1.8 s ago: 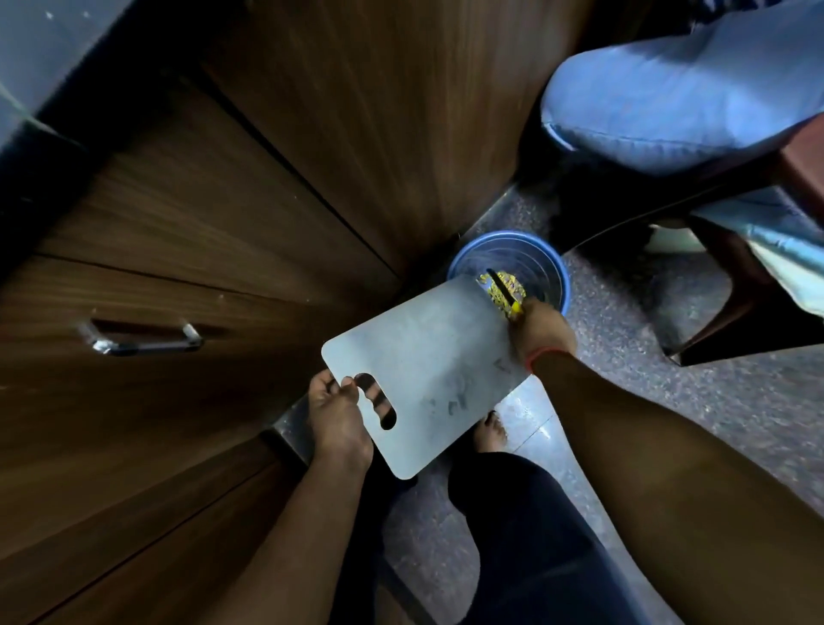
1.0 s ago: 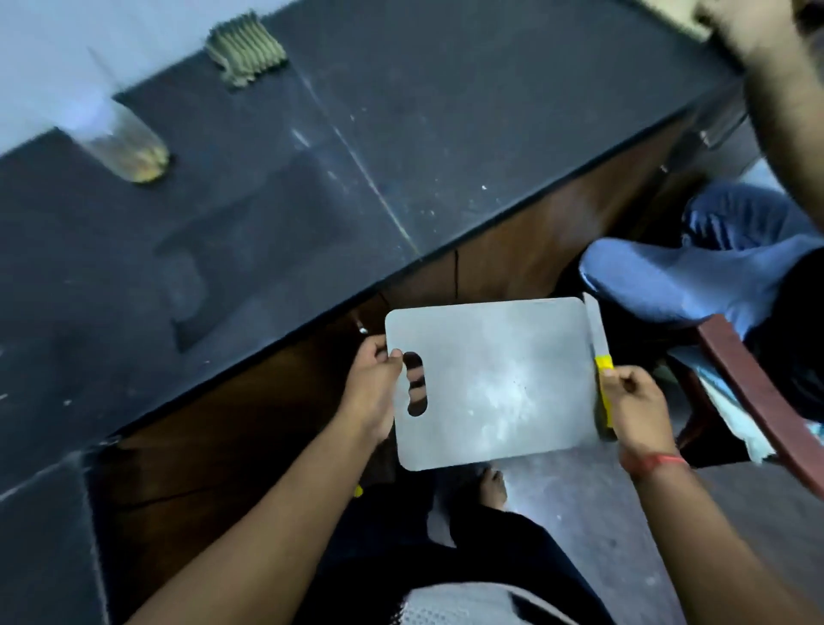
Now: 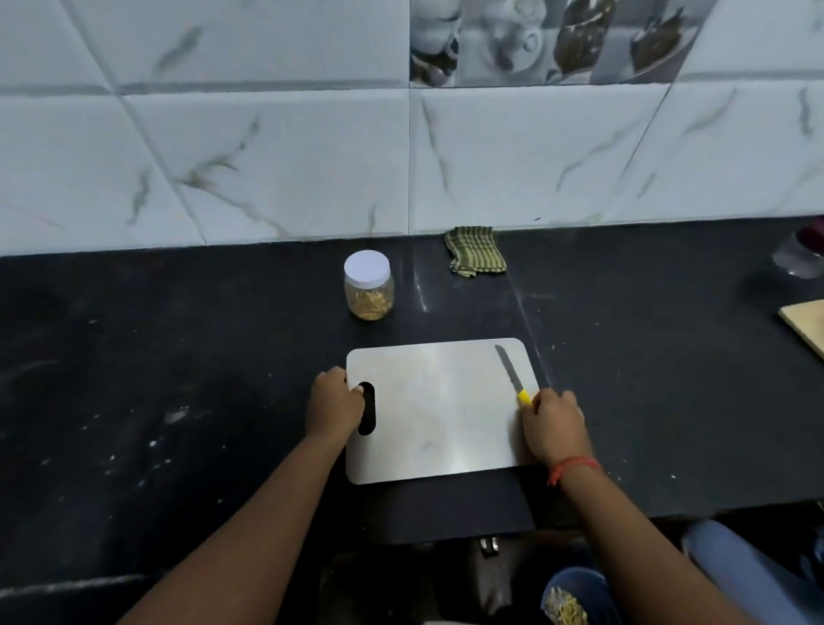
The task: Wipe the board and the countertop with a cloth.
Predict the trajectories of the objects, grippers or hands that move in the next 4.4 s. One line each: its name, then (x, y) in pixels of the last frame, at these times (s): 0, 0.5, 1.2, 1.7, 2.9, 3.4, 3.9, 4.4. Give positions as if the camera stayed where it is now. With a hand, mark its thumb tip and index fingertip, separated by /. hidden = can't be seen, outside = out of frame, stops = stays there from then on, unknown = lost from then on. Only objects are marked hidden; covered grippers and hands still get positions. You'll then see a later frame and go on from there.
yellow-handled knife: (523, 396) (507, 376) (437, 300) stops
green checked cloth: (475, 251) (475, 251) (475, 251) (473, 247) (476, 377) (493, 371) (503, 370) (508, 411)
left hand: (355, 387)/(349, 393) (346, 390)/(341, 397) (408, 366)/(385, 336) (403, 359)/(383, 330) (410, 380)/(388, 356) stops
right hand: (530, 404)/(538, 412) (516, 379)/(526, 385) (434, 305)/(447, 299) (459, 267)/(476, 248) (450, 392)/(456, 355) (473, 381)/(476, 346) (483, 377)/(487, 344) (484, 423)/(494, 386)

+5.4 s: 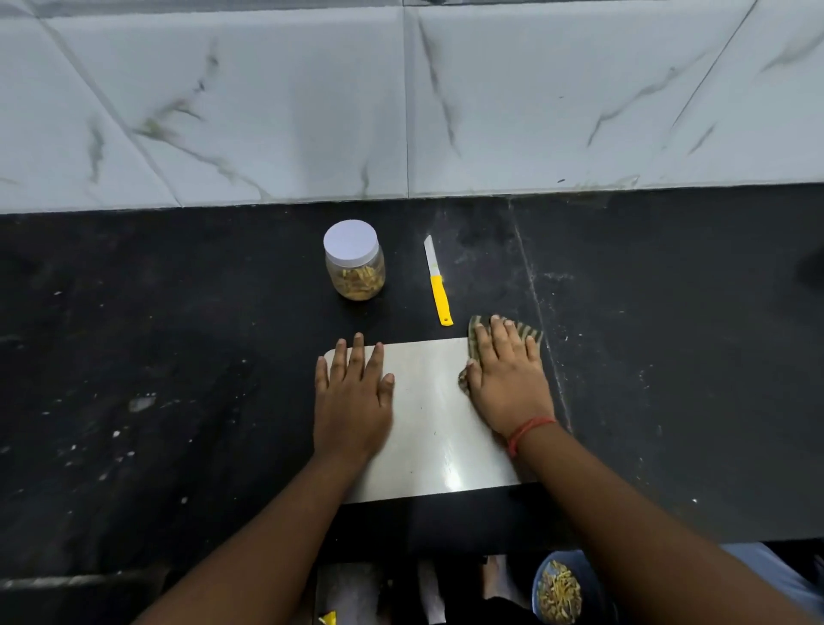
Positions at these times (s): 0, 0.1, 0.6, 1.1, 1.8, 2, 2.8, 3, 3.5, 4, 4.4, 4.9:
green checked cloth: (501, 354) (457, 378) (446, 381) (420, 377) (457, 422) (455, 421) (410, 368) (397, 364) (352, 383) (348, 461) (395, 439) (444, 412)
left hand: (385, 374)/(375, 343) (383, 375)/(374, 343) (345, 382)/(335, 348) (342, 382)/(335, 350) (341, 381)/(335, 348) (342, 382)/(335, 348) (305, 394)/(296, 356) (300, 394)/(293, 355) (294, 394)/(293, 357) (276, 388)/(268, 357) (280, 389)/(270, 356) (342, 401)/(333, 361)
right hand: (477, 362)/(485, 324) (442, 395)/(437, 354) (418, 398)/(423, 355) (391, 395)/(394, 353) (419, 442)/(433, 394) (417, 440)/(429, 391) (375, 383)/(383, 343) (352, 381)/(361, 340) (320, 404)/(321, 365) (310, 498)/(312, 443) (358, 473)/(363, 422) (418, 439)/(422, 390)

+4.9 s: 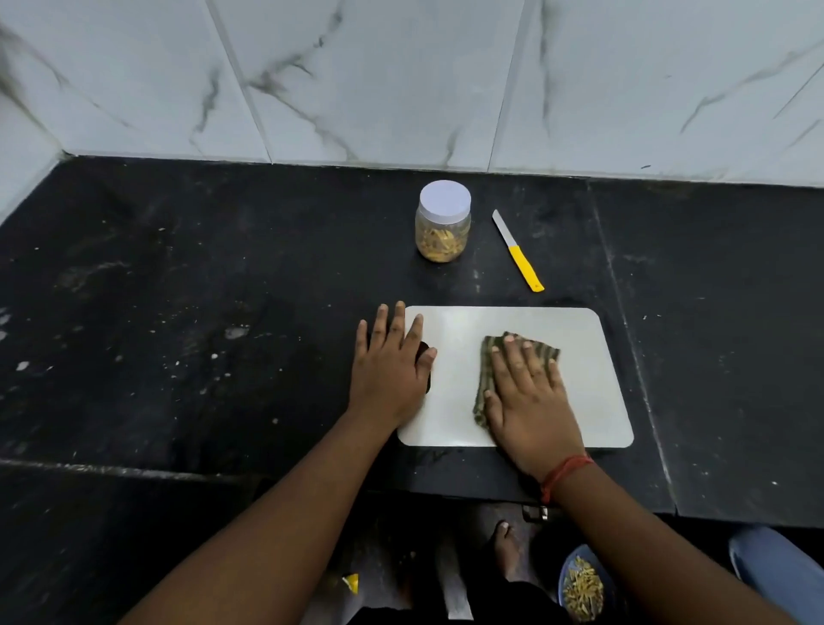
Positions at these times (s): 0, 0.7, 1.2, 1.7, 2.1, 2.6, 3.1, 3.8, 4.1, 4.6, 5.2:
steel cutting board with handle slot: (507, 374) (507, 374) (507, 374) (510, 374) (504, 370) (420, 346) (254, 345) (246, 347) (242, 356) stops
green checked cloth: (514, 376) (575, 353) (653, 355) (658, 360) (658, 360) (658, 360) (658, 360) (658, 360) (658, 360) (666, 364) (624, 353)
left hand: (428, 347)/(416, 313) (439, 357)/(424, 322) (439, 356)/(423, 324) (428, 342)/(411, 314) (409, 302)/(425, 299) (301, 306)/(312, 297) (130, 361)/(128, 362) (208, 343)/(190, 331) (349, 332)/(334, 297) (531, 362)/(510, 316) (580, 385)/(551, 336)
right hand: (497, 392)/(502, 348) (565, 364)/(565, 324) (651, 367)/(644, 329) (593, 371)/(582, 349) (595, 360)/(581, 349) (515, 318)/(514, 302) (335, 281)/(321, 275) (322, 290)/(317, 281) (380, 321)/(385, 289) (620, 351)/(637, 321) (639, 359)/(647, 319)

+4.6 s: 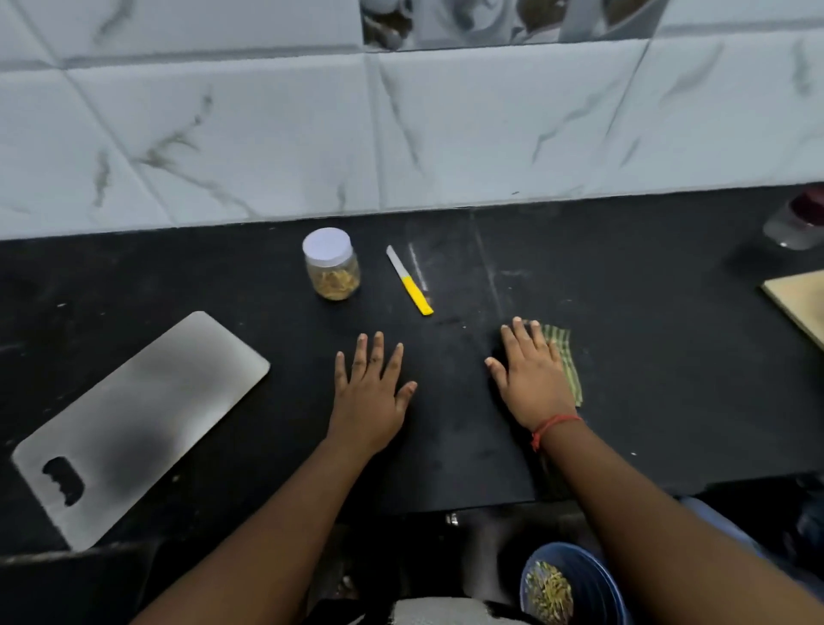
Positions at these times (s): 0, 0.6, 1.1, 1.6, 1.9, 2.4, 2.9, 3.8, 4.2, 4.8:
green checked cloth: (548, 363) (515, 359) (504, 347) (530, 437) (496, 452) (455, 382) (453, 347) (432, 457) (428, 432) (416, 330)
left hand: (411, 382)/(396, 342) (455, 395)/(433, 354) (452, 399)/(429, 357) (450, 408)/(427, 367) (444, 420)/(421, 378) (404, 402)/(385, 362) (369, 368)/(361, 331) (376, 410)/(362, 370) (351, 424)/(334, 382) (336, 367)/(328, 332)
right hand: (492, 359)/(507, 330) (512, 363)/(518, 327) (496, 352)/(500, 319) (526, 448)/(537, 405) (503, 465)/(507, 415) (453, 388)/(454, 349) (437, 348)/(451, 316) (420, 470)/(433, 419) (404, 447)/(424, 400) (386, 331)/(404, 301)

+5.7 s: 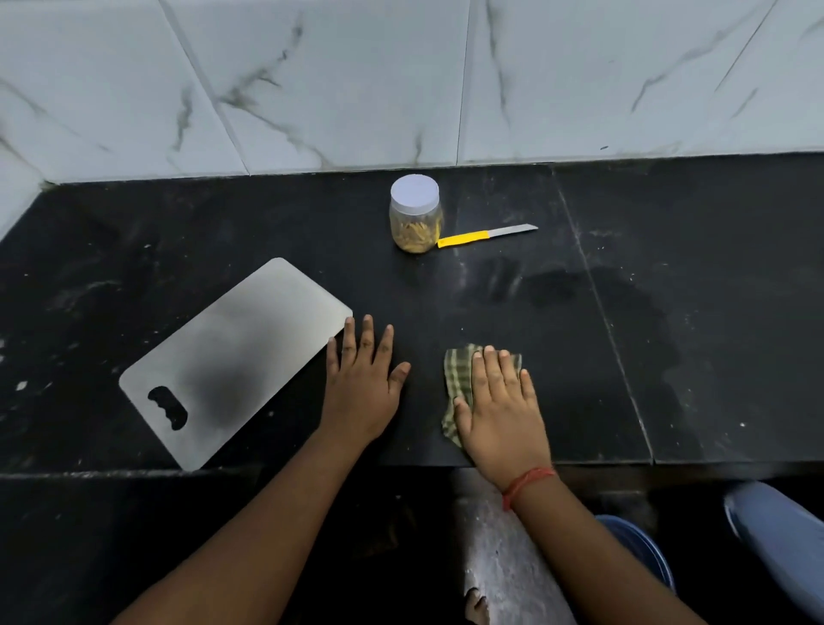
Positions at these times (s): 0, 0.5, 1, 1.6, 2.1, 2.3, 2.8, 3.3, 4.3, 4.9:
green checked cloth: (479, 390) (433, 400) (422, 293) (409, 332) (424, 391) (409, 409) (360, 402) (378, 326) (394, 390) (497, 395)
left hand: (404, 361)/(386, 324) (383, 389)/(364, 351) (361, 336)/(344, 303) (366, 323)/(351, 293) (337, 365)/(313, 333) (318, 392)/(293, 357) (282, 409)/(253, 376) (313, 371)/(294, 342) (326, 376)/(304, 348) (349, 402)/(330, 370)
right hand: (458, 402)/(477, 358) (428, 403)/(438, 357) (401, 300)/(414, 267) (401, 339)/(410, 300) (403, 408)/(412, 358) (387, 428)/(395, 377) (344, 413)/(353, 363) (367, 332)/(373, 294) (389, 399)/(388, 351) (486, 405)/(494, 359)

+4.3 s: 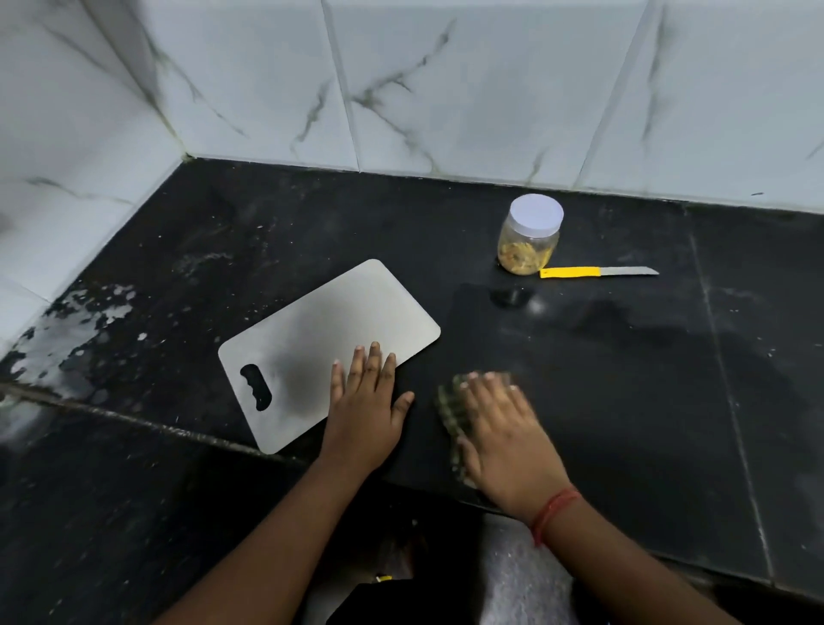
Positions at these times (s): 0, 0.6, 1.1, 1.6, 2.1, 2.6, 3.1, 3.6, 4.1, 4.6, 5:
green checked cloth: (474, 423) (588, 457) (542, 415) (494, 326) (498, 355) (535, 429) (606, 449) (656, 465) (706, 466) (708, 457) (752, 300)
left hand: (406, 391)/(388, 356) (427, 425)/(410, 385) (422, 425)/(410, 386) (421, 427)/(410, 388) (422, 427)/(409, 386) (422, 427)/(409, 386) (422, 425)/(410, 386) (469, 418)/(452, 376) (554, 418)/(540, 373) (583, 393)/(574, 350) (617, 364)/(611, 326)
right hand: (468, 432)/(474, 381) (574, 466)/(590, 416) (529, 422)/(540, 373) (475, 333)/(491, 298) (486, 362)/(502, 321) (527, 437)/(539, 387) (601, 459)/(614, 408) (651, 476)/(665, 425) (692, 473)/(712, 431) (719, 463)/(718, 427) (763, 304)/(744, 283)

